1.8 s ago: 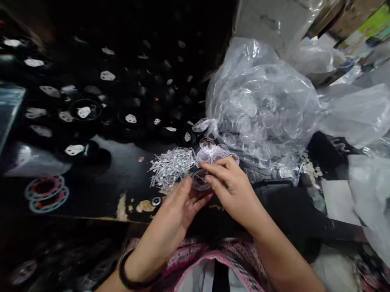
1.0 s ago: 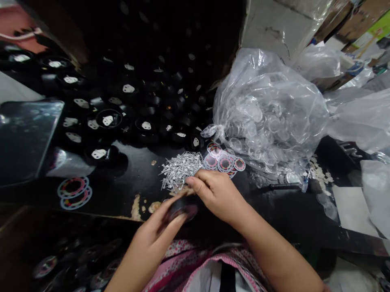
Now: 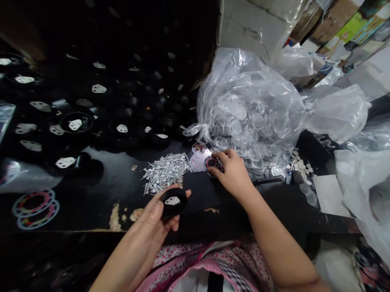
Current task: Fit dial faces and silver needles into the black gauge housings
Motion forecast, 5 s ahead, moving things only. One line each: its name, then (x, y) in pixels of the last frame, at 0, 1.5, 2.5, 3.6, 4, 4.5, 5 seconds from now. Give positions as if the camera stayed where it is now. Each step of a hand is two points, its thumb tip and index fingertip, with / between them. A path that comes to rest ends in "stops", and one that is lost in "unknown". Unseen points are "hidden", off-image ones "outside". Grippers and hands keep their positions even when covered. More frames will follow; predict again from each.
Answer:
black gauge housing: (173, 202) (190, 195) (142, 211) (151, 191) (178, 189) (178, 195) hidden
printed dial face ring: (213, 164) (194, 197) (144, 211) (154, 191) (180, 190) (183, 196) hidden
silver gauge needle: hidden hidden hidden (180, 187) (184, 193) (185, 200) hidden
left hand: (164, 196)/(175, 186) (187, 195)/(194, 183) (145, 208)/(149, 199) (155, 192)/(159, 185) (182, 191)/(180, 179) (186, 198)/(183, 188) unknown
right hand: (210, 166)/(213, 154) (196, 190)/(201, 188) (181, 185)/(181, 187) (181, 190)/(187, 190) (187, 191)/(187, 197) (190, 197)/(193, 206) (215, 194)/(221, 202)

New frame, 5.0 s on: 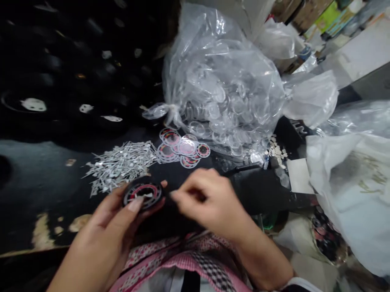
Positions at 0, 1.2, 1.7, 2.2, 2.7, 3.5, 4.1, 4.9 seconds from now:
black gauge housing: hidden (173, 186) (181, 189) (166, 189) (156, 189) (152, 189) (160, 201) outside
printed dial face ring: hidden (173, 185) (181, 188) (166, 189) (159, 193) (153, 192) hidden hidden
silver gauge needle: hidden hidden (181, 188) (164, 191) (160, 190) hidden hidden hidden
clear plastic gauge cover: hidden hidden hidden hidden hidden (152, 190) (162, 204) hidden
right hand: (185, 189)/(194, 196) (167, 197)/(176, 212) (262, 159)/(257, 158) (169, 194)/(170, 193) (161, 189)/(163, 194) (161, 185)/(140, 175) (155, 170)/(171, 188) (157, 174)/(159, 186)

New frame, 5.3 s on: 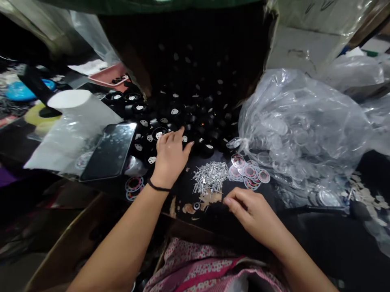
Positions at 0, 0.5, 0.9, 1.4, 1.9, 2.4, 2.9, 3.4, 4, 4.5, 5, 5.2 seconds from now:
black gauge housing: (184, 139) (218, 198) (221, 202) (215, 195) (230, 198) (231, 210) (196, 203) (206, 196) (227, 195) (225, 200) (228, 200) (246, 204)
printed dial face ring: (263, 176) (263, 176) (267, 176) (239, 198) (233, 200) (232, 212) (197, 203) (207, 196) (228, 197) (229, 198) (231, 200) (247, 204)
silver gauge needle: hidden hidden hidden hidden hidden hidden hidden (226, 196) (231, 199) (230, 207) (230, 200) (247, 204)
thin black pressing tool: (323, 209) (323, 209) (323, 209) (323, 209) (323, 209) (323, 209) (323, 209) (323, 209) (323, 209) (323, 209) (323, 209) (316, 204)
left hand: (191, 141)/(185, 126) (219, 204)/(215, 184) (220, 198)/(223, 188) (207, 189)/(218, 184) (226, 196)/(229, 188) (234, 212)/(234, 200) (198, 202)/(198, 196) (208, 196)/(211, 191) (230, 198)/(229, 187) (232, 206)/(229, 193) (232, 197)/(231, 194) (240, 200)/(251, 203)
right hand: (225, 199)/(227, 209) (223, 194)/(228, 195) (263, 177)/(264, 168) (237, 199)/(234, 195) (239, 194)/(235, 192) (237, 206)/(238, 201) (220, 189)/(221, 190) (225, 199)/(229, 200) (235, 200)/(236, 206) (237, 207)/(241, 219) (335, 196)/(326, 198) (330, 195)/(324, 191)

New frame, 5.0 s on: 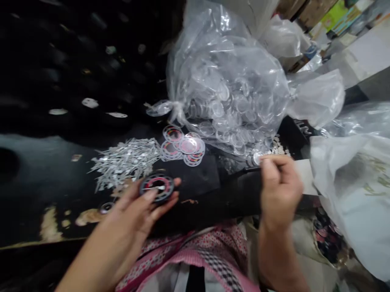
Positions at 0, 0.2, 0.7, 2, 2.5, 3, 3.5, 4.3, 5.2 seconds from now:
black gauge housing: (157, 188) (183, 186) (182, 185) (174, 180) (171, 181) (169, 179) (177, 183) (165, 193) hidden
printed dial face ring: (157, 188) (183, 186) (182, 185) (174, 180) (171, 181) (171, 181) (177, 183) hidden hidden
silver gauge needle: (157, 188) (183, 186) (180, 185) (172, 180) (171, 180) (174, 182) (177, 183) hidden hidden
thin black pressing tool: (251, 170) (249, 169) (183, 183) (254, 169) stops
clear plastic gauge cover: hidden hidden hidden hidden hidden hidden (233, 120) (168, 197) hidden
left hand: (157, 185)/(158, 180) (174, 183)/(187, 184) (181, 183)/(186, 180) (162, 176)/(174, 175) (166, 179)/(172, 177) (166, 180)/(168, 172) (169, 179)/(176, 175) (173, 188)/(176, 171) (37, 157)/(24, 124)
right hand: (262, 159)/(255, 163) (259, 158)/(255, 156) (186, 179)/(177, 198) (257, 163)/(250, 159) (179, 179)/(178, 184) (176, 180)/(176, 186) (234, 119)/(229, 113) (169, 159)/(170, 182) (125, 213)/(129, 223)

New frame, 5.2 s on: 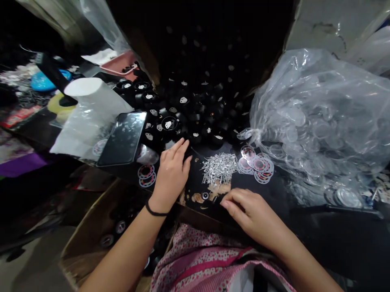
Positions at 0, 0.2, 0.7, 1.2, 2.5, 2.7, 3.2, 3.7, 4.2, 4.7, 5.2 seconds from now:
black gauge housing: (177, 150) (180, 149) (227, 189) (227, 190) (243, 193) (243, 193) (245, 194) (223, 204) (185, 201) (204, 188) (227, 188)
printed dial face ring: hidden hidden hidden (261, 169) (244, 194) (244, 194) (247, 195) (224, 207) (185, 201) (204, 189) (228, 190)
silver gauge needle: hidden hidden hidden hidden hidden hidden hidden hidden hidden (224, 188) (230, 193)
left hand: (190, 158)/(188, 142) (188, 151)/(186, 137) (230, 197)/(225, 176) (224, 183)/(230, 177) (237, 190)/(242, 183) (238, 190)/(244, 183) (240, 191)/(245, 184) (223, 206)/(224, 193) (188, 198)/(186, 196) (204, 189)/(207, 181) (229, 192)/(227, 181)
right hand: (223, 202)/(223, 211) (222, 203)/(222, 211) (234, 189)/(235, 190) (261, 166)/(258, 158) (246, 186)/(252, 191) (246, 186)/(251, 191) (247, 186)/(253, 191) (233, 199)/(231, 197) (213, 187)/(215, 187) (225, 190)/(229, 194) (234, 192)/(235, 198)

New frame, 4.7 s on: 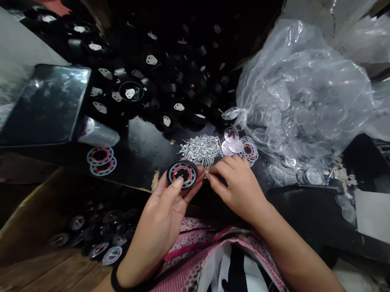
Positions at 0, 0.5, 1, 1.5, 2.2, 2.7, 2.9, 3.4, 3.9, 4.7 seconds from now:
black gauge housing: (182, 174) (211, 173) (208, 179) (224, 178) (241, 183) (241, 184) (241, 185) (240, 184) (243, 178) (231, 174)
printed dial face ring: (182, 174) (211, 175) (209, 183) (224, 178) (241, 183) (241, 184) (241, 185) (240, 184) (243, 178) (232, 177)
silver gauge needle: (207, 173) (214, 178) (210, 185) (224, 179) (240, 182) (240, 183) (240, 184) (239, 184) (242, 179) (232, 176)
thin black pressing tool: (310, 187) (310, 187) (310, 187) (310, 187) (252, 184) (255, 183) (257, 183) (262, 184) (314, 183) (324, 182)
left hand: (182, 175)/(187, 165) (212, 177)/(210, 165) (209, 185)/(209, 173) (221, 174)/(226, 173) (238, 179)/(243, 179) (242, 180)/(243, 179) (240, 177)/(244, 178) (238, 178)/(241, 179) (237, 173)/(241, 171) (231, 172)/(228, 166)
right hand: (208, 175)/(212, 179) (218, 176)/(218, 183) (215, 184)/(221, 196) (344, 179)/(334, 179) (259, 180)/(250, 189) unknown

